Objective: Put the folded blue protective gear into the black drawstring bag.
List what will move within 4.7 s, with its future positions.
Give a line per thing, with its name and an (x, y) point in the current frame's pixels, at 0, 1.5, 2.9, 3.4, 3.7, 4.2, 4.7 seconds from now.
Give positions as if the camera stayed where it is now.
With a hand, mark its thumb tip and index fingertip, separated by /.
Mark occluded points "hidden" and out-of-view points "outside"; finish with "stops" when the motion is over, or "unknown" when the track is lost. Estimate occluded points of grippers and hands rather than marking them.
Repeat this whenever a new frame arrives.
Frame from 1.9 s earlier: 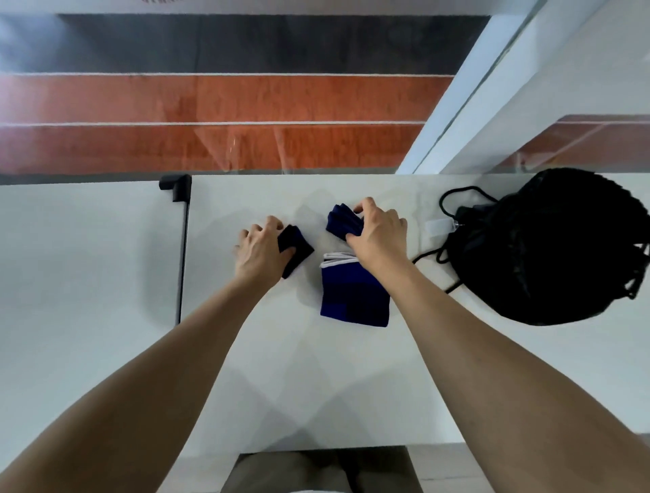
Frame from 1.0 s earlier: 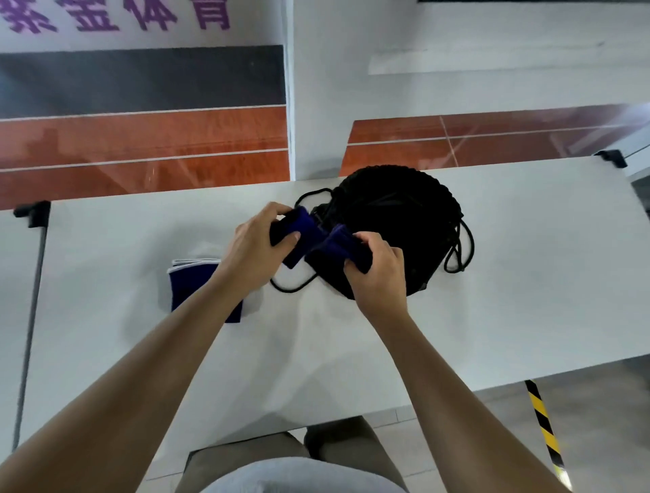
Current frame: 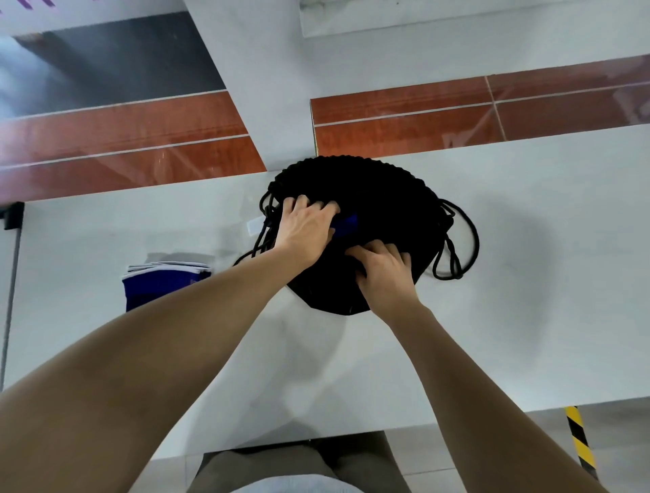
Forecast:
small folded blue support band: (340, 226) (326, 232) stops
folded blue sleeve with white trim: (162, 285) (157, 302) (326, 262) (366, 214) (371, 227) (389, 236) (383, 232)
left hand: (332, 225)/(335, 207) (135, 319)/(115, 284) (293, 285)/(305, 275) (343, 266)/(336, 231) (331, 259)/(330, 246) (339, 255)/(339, 236) (402, 257)/(402, 235)
right hand: (360, 266)/(347, 249) (172, 315)/(187, 283) (353, 249)/(354, 239) (385, 215)/(378, 208) (397, 211)/(395, 207) (425, 229)/(437, 207) (470, 190)/(465, 193)

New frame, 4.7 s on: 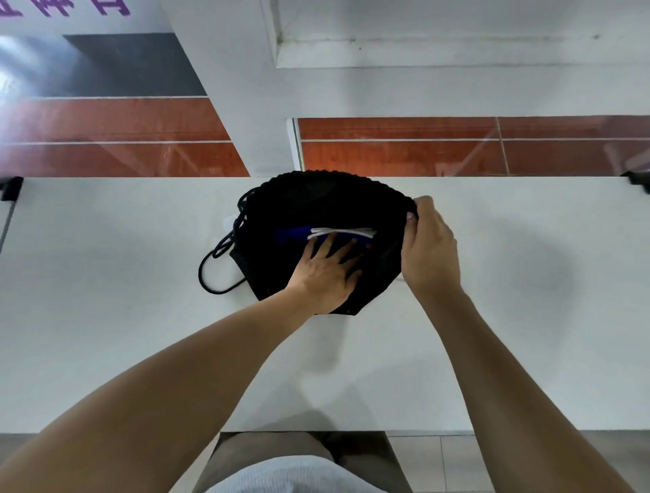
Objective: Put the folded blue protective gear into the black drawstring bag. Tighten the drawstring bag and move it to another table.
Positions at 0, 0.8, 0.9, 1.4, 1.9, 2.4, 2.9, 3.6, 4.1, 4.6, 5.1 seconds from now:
black drawstring bag: (323, 240) (325, 257) (325, 260) (291, 286) (302, 288) (293, 283) (292, 280) (277, 314) outside outside outside
left hand: (357, 269)/(362, 249) (231, 252)/(232, 255) (217, 245)/(211, 261) (40, 190)/(41, 222) (226, 239)/(228, 236) (167, 217)/(155, 248) (182, 227)/(168, 223) (196, 327)/(202, 336) outside unknown
right hand: (415, 214)/(412, 217) (434, 225)/(444, 261) (447, 224)/(454, 257) (571, 240)/(565, 238) (458, 245)/(448, 246) (427, 213)/(437, 256) (407, 231)/(419, 208) (336, 298)/(334, 293) (52, 313)/(47, 319) outside outside

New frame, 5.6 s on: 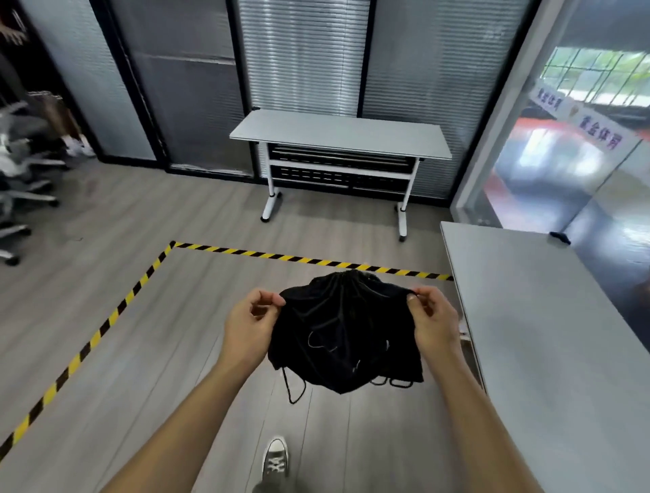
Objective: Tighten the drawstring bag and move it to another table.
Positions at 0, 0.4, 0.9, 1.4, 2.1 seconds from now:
black drawstring bag: (346, 330) (310, 205) (306, 142) (298, 93) (307, 50)
left hand: (277, 305)/(284, 306) (266, 184)/(274, 182) (274, 123)/(281, 118) (270, 80)/(276, 74) (287, 35)/(291, 31)
right hand: (410, 297)/(405, 295) (355, 183)/(351, 180) (336, 127)/(333, 125) (319, 77)/(318, 76) (327, 33)/(326, 31)

